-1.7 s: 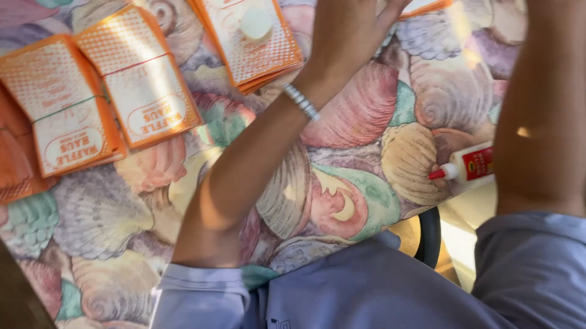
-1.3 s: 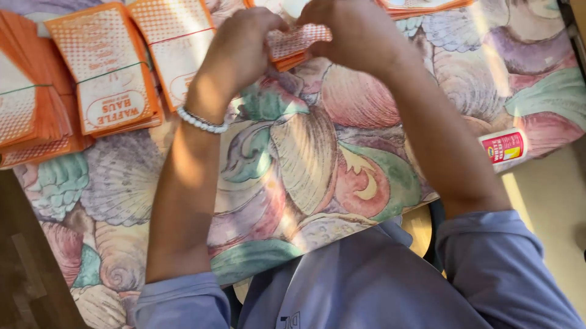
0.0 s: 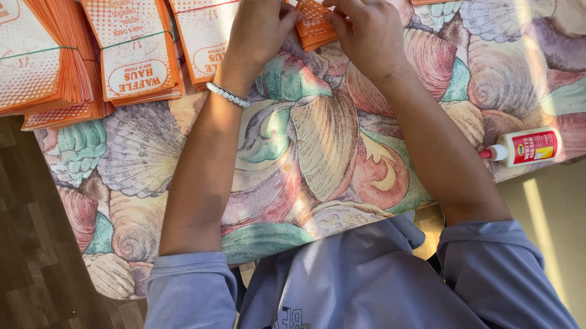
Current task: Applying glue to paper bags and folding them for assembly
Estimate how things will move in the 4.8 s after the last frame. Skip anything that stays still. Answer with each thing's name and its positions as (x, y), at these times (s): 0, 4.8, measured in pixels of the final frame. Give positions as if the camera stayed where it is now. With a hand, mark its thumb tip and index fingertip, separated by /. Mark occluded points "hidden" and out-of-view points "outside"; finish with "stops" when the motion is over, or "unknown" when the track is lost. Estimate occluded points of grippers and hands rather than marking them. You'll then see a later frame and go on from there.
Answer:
loose stack of orange and white paper bags: (313, 20) (359, 1)
left hand: (298, 14)/(291, 7) (282, 16)/outside

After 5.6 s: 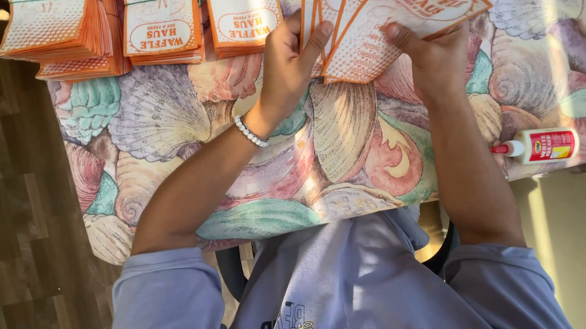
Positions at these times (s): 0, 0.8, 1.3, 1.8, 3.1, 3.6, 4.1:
loose stack of orange and white paper bags: (371, 29) (363, 34) (362, 35) (354, 32) (349, 25) (369, 11) (384, 2)
unglued paper bag with white inside: hidden hidden hidden hidden hidden (477, 11) (456, 24)
left hand: (329, 25)/(317, 46) (325, 26)/(324, 29) (315, 20)/(297, 44) (315, 22)/(294, 48) (344, 25)/(345, 13) unknown
right hand: (382, 28)/(399, 7) (397, 24)/outside (422, 8)/outside (413, 10)/outside (375, 44)/(377, 25) (509, 20)/(496, 24) (487, 37)/(478, 39)

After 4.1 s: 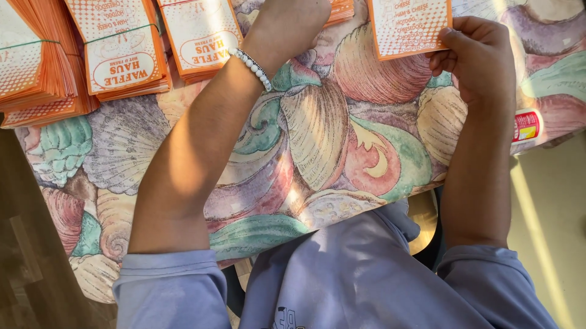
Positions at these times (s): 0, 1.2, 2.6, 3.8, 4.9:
unglued paper bag with white inside: (410, 22) (360, 27) (364, 36) (384, 121) (388, 121)
right hand: (441, 32)/(433, 34) (397, 51)/(395, 52) (392, 61)/(386, 60) (410, 105)/(408, 104) (444, 96)/(453, 80)

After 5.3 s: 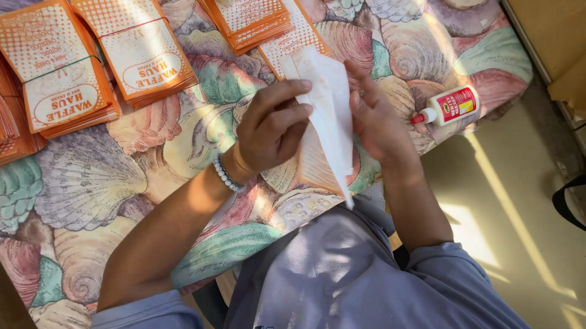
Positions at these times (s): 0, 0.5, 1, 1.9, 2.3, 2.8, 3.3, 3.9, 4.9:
white glue bottle with red nozzle: (451, 106) (451, 106) (451, 106) (585, 128) (442, 115) (402, 127) (372, 154) (385, 148) (401, 137)
unglued paper bag with white inside: (325, 114) (339, 105) (349, 99) (343, 96) (347, 93) (345, 96) stops
left hand: (303, 114)/(311, 106) (268, 139)/(274, 130) (327, 131)/(344, 103) (321, 158)/(358, 119) (329, 158)/(363, 118) (326, 161)/(364, 118) stops
right hand: (353, 94)/(344, 67) (355, 95)/(369, 33) (396, 66)/(428, 19) (568, 119)/outside (416, 113)/(445, 103) (376, 129)/(396, 119) (350, 154)/(376, 144) (368, 140)/(379, 139) (391, 130)/(406, 126)

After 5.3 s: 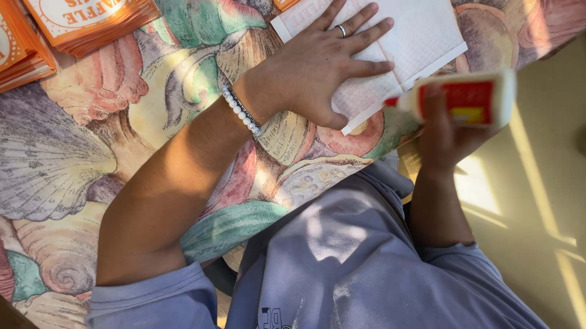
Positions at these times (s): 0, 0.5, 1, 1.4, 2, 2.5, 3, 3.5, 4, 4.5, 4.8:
white glue bottle with red nozzle: (460, 101) (474, 90) (483, 87) (556, 85) (446, 125) (431, 120) (440, 118) (441, 113) (461, 109) (478, 100) (479, 101)
unglued paper bag with white inside: (372, 40) (370, 40) (371, 42) (361, 61) (374, 40) (368, 43) stops
left hand: (339, 123)/(392, 68) (339, 125)/(393, 67) (340, 124)/(392, 66) (379, 117)/(393, 74) (371, 114)/(396, 83) (344, 119)/(367, 86) stops
right hand: (434, 83)/(453, 81) (449, 77)/(466, 73) (467, 72)/(500, 75) (563, 68)/(547, 71) (406, 114)/(428, 103) (395, 106)/(419, 100) (405, 100)/(428, 97) (406, 97)/(439, 84) (428, 91)/(461, 86) (448, 84)/(494, 87) (454, 83)/(486, 80)

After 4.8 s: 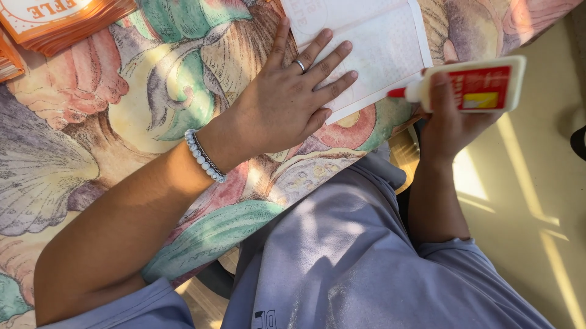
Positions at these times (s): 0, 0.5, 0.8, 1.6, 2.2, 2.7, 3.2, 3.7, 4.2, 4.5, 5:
white glue bottle with red nozzle: (468, 87) (484, 82) (492, 78) (523, 15) (515, 5) stops
unglued paper bag with white inside: (356, 30) (357, 28) (354, 28) (348, 29) (343, 31) (340, 25) (337, 27) (337, 29) (347, 34) (342, 32) (340, 29)
left hand: (333, 111)/(357, 74) (333, 111)/(356, 74) (333, 111)/(355, 73) (327, 111)/(345, 82) (356, 82)/(366, 43) (383, 75)/(386, 27) (389, 72)/(396, 15) (393, 65)/(401, 14) (391, 59)/(386, 23) (394, 63)/(404, 10) (393, 63)/(390, 16)
right hand: (442, 69)/(474, 65) (465, 63)/(487, 66) (475, 61)/(494, 69) outside/(537, 6) (493, 0)/(511, 5) (408, 36)/outside (412, 29)/outside (417, 28)/outside (415, 28)/outside (422, 23)/outside (420, 24)/outside

